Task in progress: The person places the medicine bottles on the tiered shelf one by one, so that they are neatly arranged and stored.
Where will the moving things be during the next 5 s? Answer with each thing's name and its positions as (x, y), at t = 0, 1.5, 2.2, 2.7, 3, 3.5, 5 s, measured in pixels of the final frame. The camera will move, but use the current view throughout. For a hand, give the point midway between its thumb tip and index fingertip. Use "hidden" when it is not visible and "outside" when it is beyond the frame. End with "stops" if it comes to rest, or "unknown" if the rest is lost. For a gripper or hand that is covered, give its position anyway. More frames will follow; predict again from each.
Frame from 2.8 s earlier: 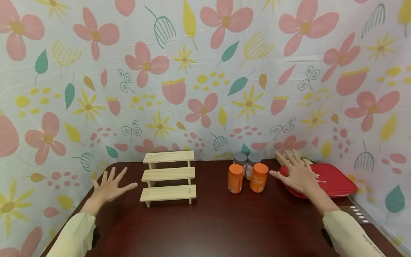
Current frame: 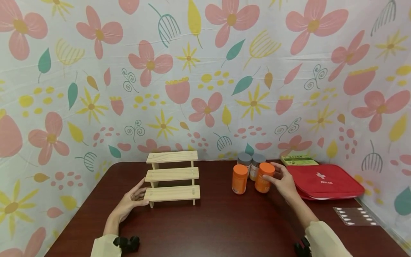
orange medicine bottle: (264, 178) (260, 149) (236, 139) (216, 139) (204, 143) (176, 146) (161, 146)
right hand: (274, 167) (270, 137) (245, 127) (223, 127) (210, 132) (183, 135) (169, 137)

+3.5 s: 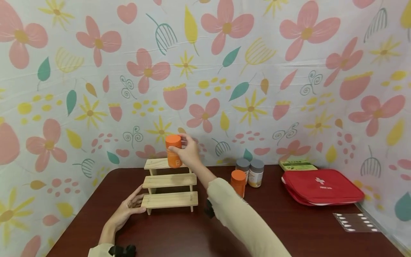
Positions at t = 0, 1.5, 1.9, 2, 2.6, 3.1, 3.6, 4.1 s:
orange medicine bottle: (174, 151) (159, 152) stops
right hand: (180, 141) (166, 143) (173, 143) (178, 143) (195, 144) (219, 149) (242, 152) (249, 159)

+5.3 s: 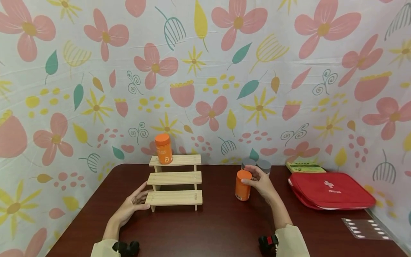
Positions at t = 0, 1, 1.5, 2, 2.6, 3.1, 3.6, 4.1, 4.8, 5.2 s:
orange medicine bottle: (243, 186) (242, 186) (243, 186) (239, 181) (227, 172) (215, 156) (204, 148) (193, 146) (184, 149) (184, 148)
right hand: (250, 172) (248, 176) (248, 175) (247, 171) (235, 161) (222, 145) (210, 136) (198, 135) (188, 137) (190, 138)

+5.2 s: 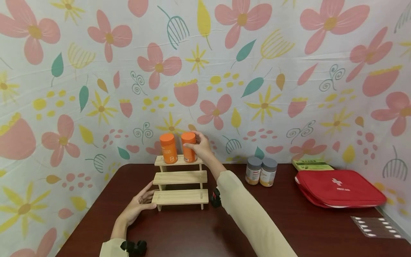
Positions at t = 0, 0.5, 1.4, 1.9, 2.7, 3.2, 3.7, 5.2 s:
right hand: (194, 137) (195, 138) (222, 143) (244, 144) (264, 146) (276, 148) (279, 156) (276, 162)

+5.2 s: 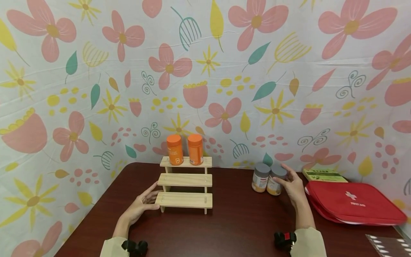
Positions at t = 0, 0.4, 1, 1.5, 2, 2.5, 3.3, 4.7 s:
gray-capped bottle with white label: (276, 181) (277, 181) (281, 177) (283, 174) (283, 170) (280, 167) (245, 168) (188, 168)
right hand: (285, 170) (287, 170) (293, 166) (296, 162) (295, 157) (292, 154) (254, 156) (194, 156)

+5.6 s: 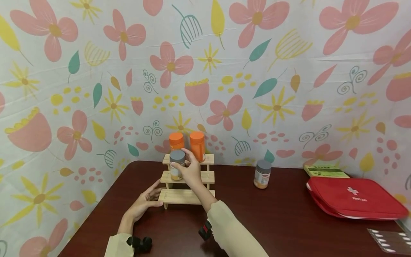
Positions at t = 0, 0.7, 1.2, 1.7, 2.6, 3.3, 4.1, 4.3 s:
right hand: (183, 155) (181, 155) (181, 155) (182, 155) (205, 156) (228, 153) (263, 151) (273, 152)

